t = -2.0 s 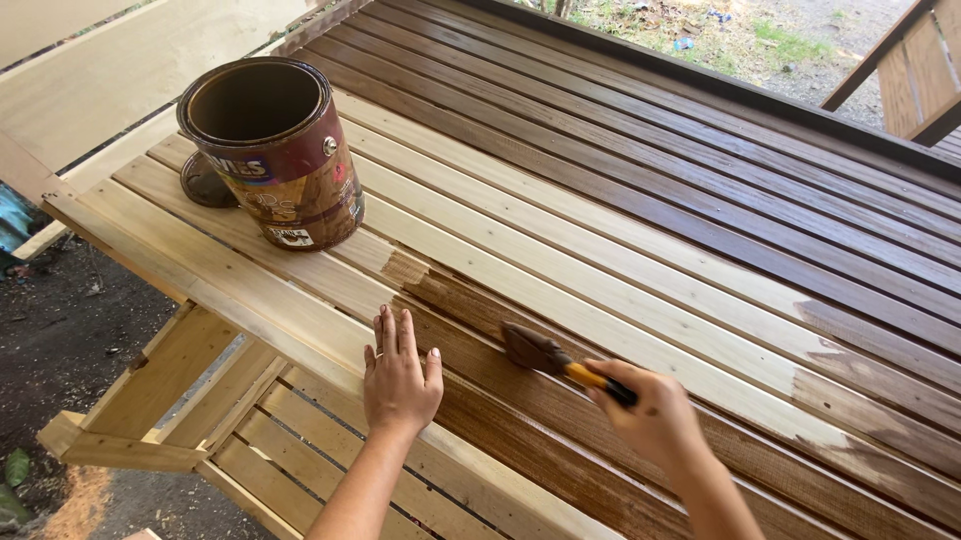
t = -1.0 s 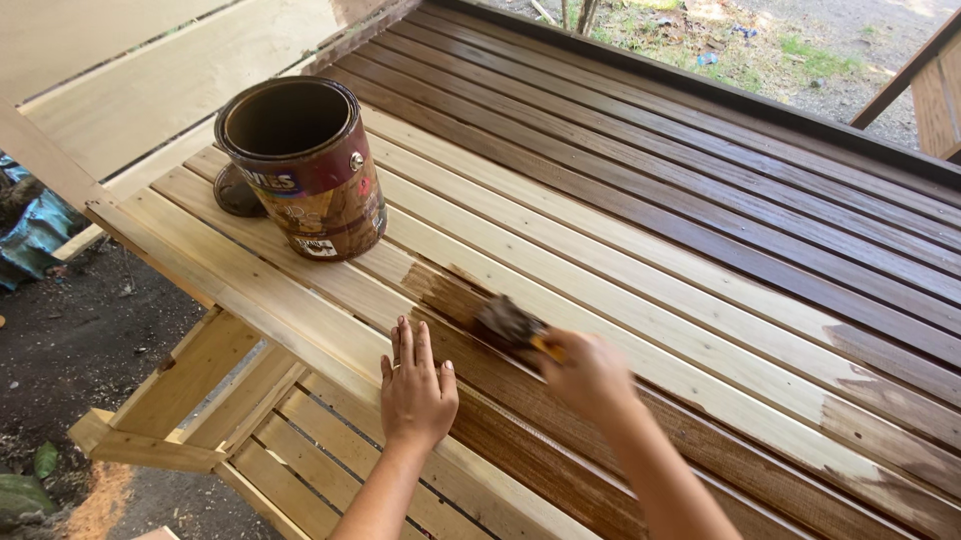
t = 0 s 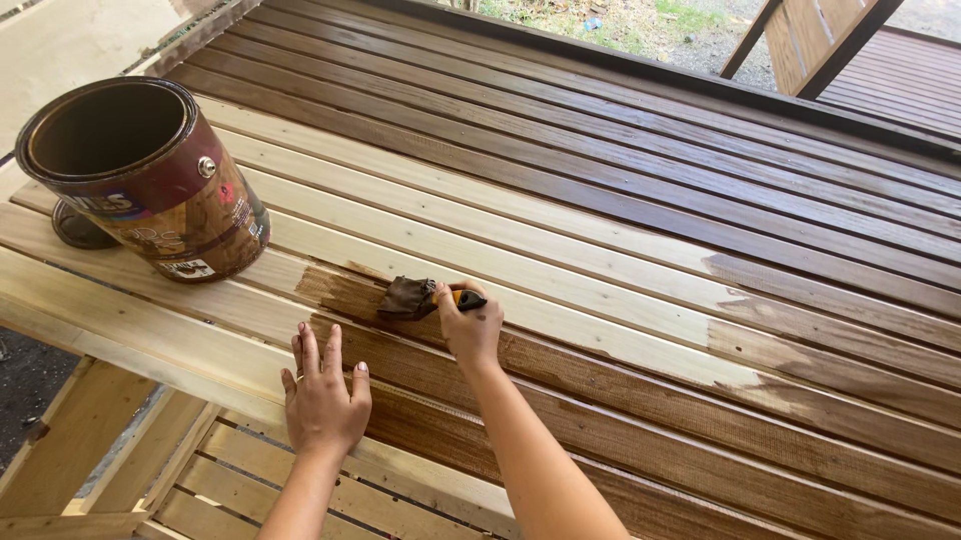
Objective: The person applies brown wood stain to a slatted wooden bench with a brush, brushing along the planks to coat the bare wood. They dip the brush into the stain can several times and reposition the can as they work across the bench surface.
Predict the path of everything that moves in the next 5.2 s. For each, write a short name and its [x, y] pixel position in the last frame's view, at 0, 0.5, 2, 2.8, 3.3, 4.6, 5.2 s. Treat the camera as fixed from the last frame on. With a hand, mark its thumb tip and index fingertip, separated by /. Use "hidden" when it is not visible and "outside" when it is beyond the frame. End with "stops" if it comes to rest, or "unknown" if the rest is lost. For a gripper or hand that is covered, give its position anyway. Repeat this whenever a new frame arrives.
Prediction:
paintbrush with yellow and black handle: [432, 297] [667, 382] [407, 350] [403, 344] [456, 405] [427, 359] [433, 352]
left hand: [359, 365]/[330, 324] [362, 362]/[333, 323] [333, 362]/[314, 327] stops
right hand: [436, 289]/[435, 301] [674, 376]/[671, 382] [414, 343]/[415, 357] [406, 353]/[404, 350] [467, 428]/[460, 404] [434, 366]/[432, 359] [451, 351]/[442, 356]

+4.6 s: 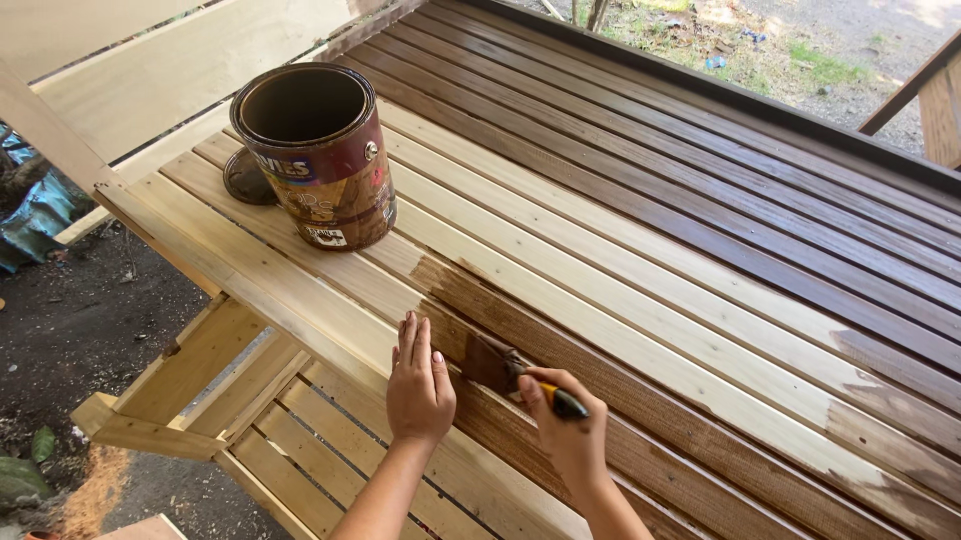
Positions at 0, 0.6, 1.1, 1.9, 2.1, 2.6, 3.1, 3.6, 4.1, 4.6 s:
paintbrush with yellow and black handle: [518, 376] [524, 371] [529, 358] [560, 352] [502, 322] [629, 403] [507, 305] [714, 431] outside outside
left hand: [434, 355]/[420, 318] [435, 354]/[421, 319] [447, 355]/[426, 324] [455, 360]/[432, 322] [459, 355]/[433, 316] [461, 357]/[435, 318] [457, 356]/[435, 320] [458, 345]/[423, 301] [561, 390]/[546, 334] [594, 413]/[573, 348]
right hand: [525, 385]/[523, 377] [543, 374]/[531, 377] [537, 351]/[532, 359] [568, 345]/[561, 348] [517, 322]/[512, 326] [640, 396]/[634, 397] [512, 303]/[511, 308] [723, 426]/[720, 425] outside outside

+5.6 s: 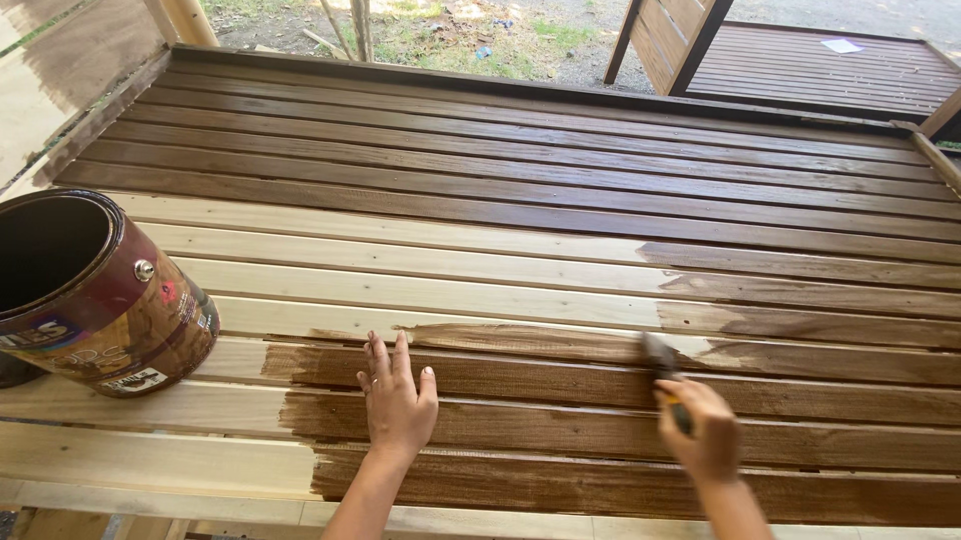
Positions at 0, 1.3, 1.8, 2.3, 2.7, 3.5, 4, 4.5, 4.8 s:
paintbrush with yellow and black handle: [668, 380] [550, 371] [342, 354] [417, 364] [392, 345] [408, 347] [511, 335] [526, 347] [459, 355]
left hand: [426, 368]/[393, 332] [357, 369]/[328, 338] [322, 376]/[297, 346] [323, 375]/[300, 345] [350, 357]/[314, 324] [349, 334]/[294, 319] [452, 352]/[444, 316] [437, 254]/[405, 203] [368, 295]/[290, 308]
right hand: [661, 392]/[660, 379] [538, 390]/[537, 372] [349, 389]/[336, 366] [419, 384]/[410, 370] [403, 370]/[388, 354] [423, 367]/[403, 348] [514, 353]/[513, 334] [526, 365]/[523, 347] [456, 370]/[446, 351]

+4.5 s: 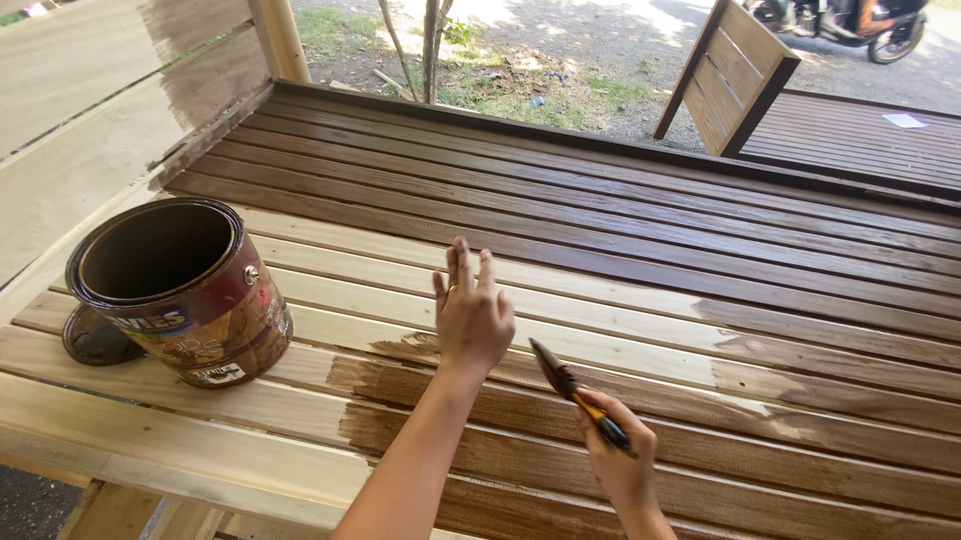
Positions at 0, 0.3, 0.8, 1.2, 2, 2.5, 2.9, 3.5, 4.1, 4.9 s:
paintbrush with yellow and black handle: [577, 395] [511, 394] [496, 392] [460, 379] [416, 369] [613, 391] [648, 357] [420, 322] [537, 378] [510, 354]
left hand: [501, 293]/[478, 243] [436, 326]/[365, 330] [294, 361]/[229, 408] [419, 353]/[361, 325] [331, 352]/[260, 357] [428, 379]/[395, 343] [438, 386]/[405, 344] [401, 397]/[362, 356] [407, 388]/[371, 353] [424, 383]/[391, 347]
right hand: [575, 412]/[573, 394] [506, 409]/[499, 389] [503, 419]/[489, 394] [470, 411]/[455, 381] [419, 394]/[407, 370] [622, 415]/[609, 390] [663, 367]/[652, 355] [429, 334]/[422, 321] [550, 385]/[538, 368] [520, 344]/[522, 349]

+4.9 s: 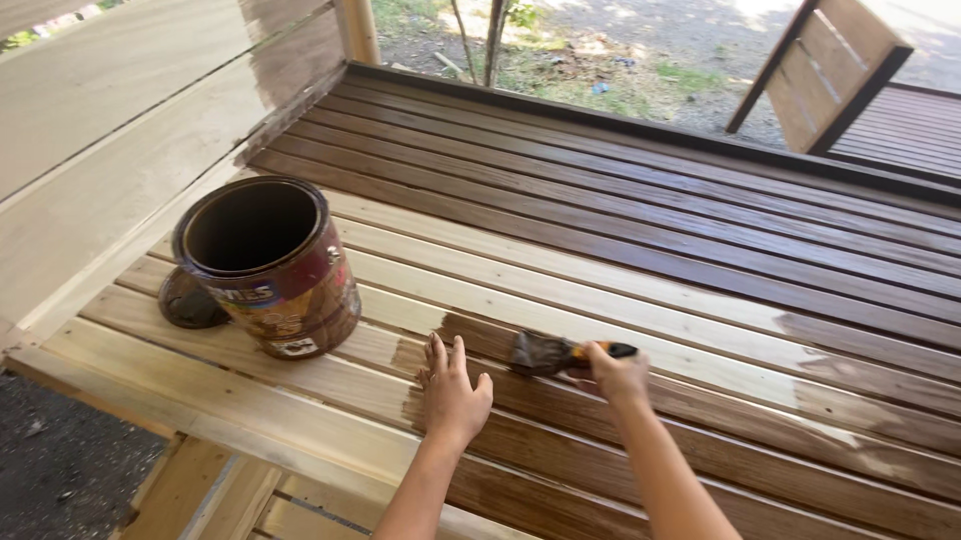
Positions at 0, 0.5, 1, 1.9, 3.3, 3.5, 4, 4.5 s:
paintbrush with yellow and black handle: [572, 354] [844, 474] [897, 475] [527, 371] [948, 517] [772, 472] [502, 371] [639, 406]
left hand: [484, 376]/[452, 337] [584, 409]/[556, 361] [647, 434]/[616, 378] [493, 394]/[467, 347] [653, 451]/[622, 394] [633, 442]/[605, 385] [458, 398]/[429, 354] [525, 398]/[500, 352]
right hand: [584, 345]/[585, 350] [872, 465]/[878, 473] [890, 491]/[903, 479] [523, 411]/[516, 384] [916, 526]/[916, 502] [751, 492]/[757, 462] [491, 415]/[488, 380] [641, 450]/[631, 418]

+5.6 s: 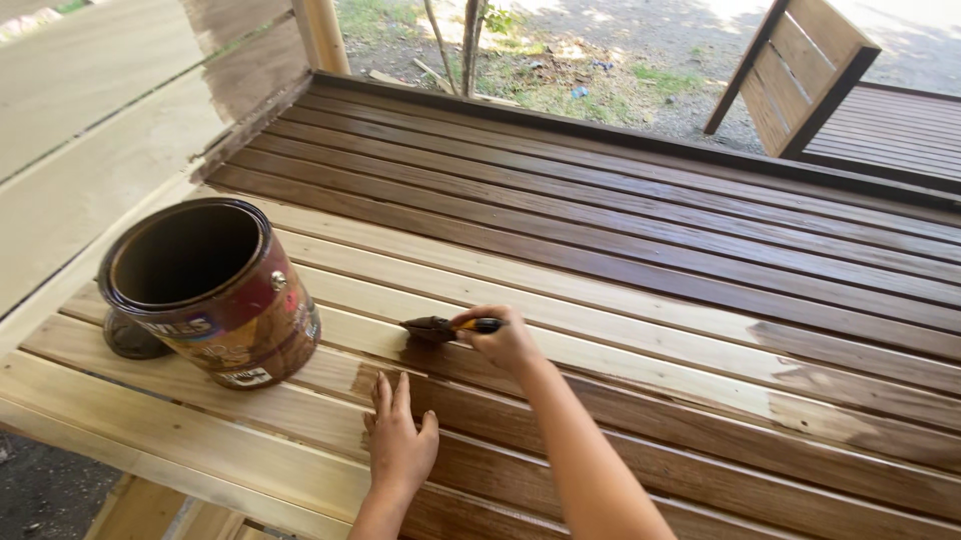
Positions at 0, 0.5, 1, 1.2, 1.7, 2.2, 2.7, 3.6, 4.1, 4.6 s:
paintbrush with yellow and black handle: [452, 327] [636, 376] [775, 426] [602, 372] [846, 449] [847, 477] [543, 383] [338, 244] [256, 249] [279, 239]
open maroon can of wood stain: [213, 294] [213, 294] [213, 294] [213, 294] [213, 294] [213, 294] [213, 294] [230, 287] [259, 277] [281, 270]
left hand: [432, 411]/[400, 371] [510, 410]/[479, 368] [570, 415]/[543, 368] [548, 409]/[519, 361] [577, 418]/[550, 368] [609, 429]/[583, 374] [510, 407]/[476, 357] [200, 288]/[131, 289] [240, 314]/[167, 283] [262, 318]/[192, 277]
right hand: [459, 336]/[451, 325] [652, 387]/[642, 370] [786, 438]/[773, 422] [619, 381]/[616, 366] [864, 467]/[852, 449] [827, 474]/[829, 466] [541, 393]/[541, 374] [367, 251]/[359, 236] [257, 259]/[252, 238] [273, 237]/[281, 224]

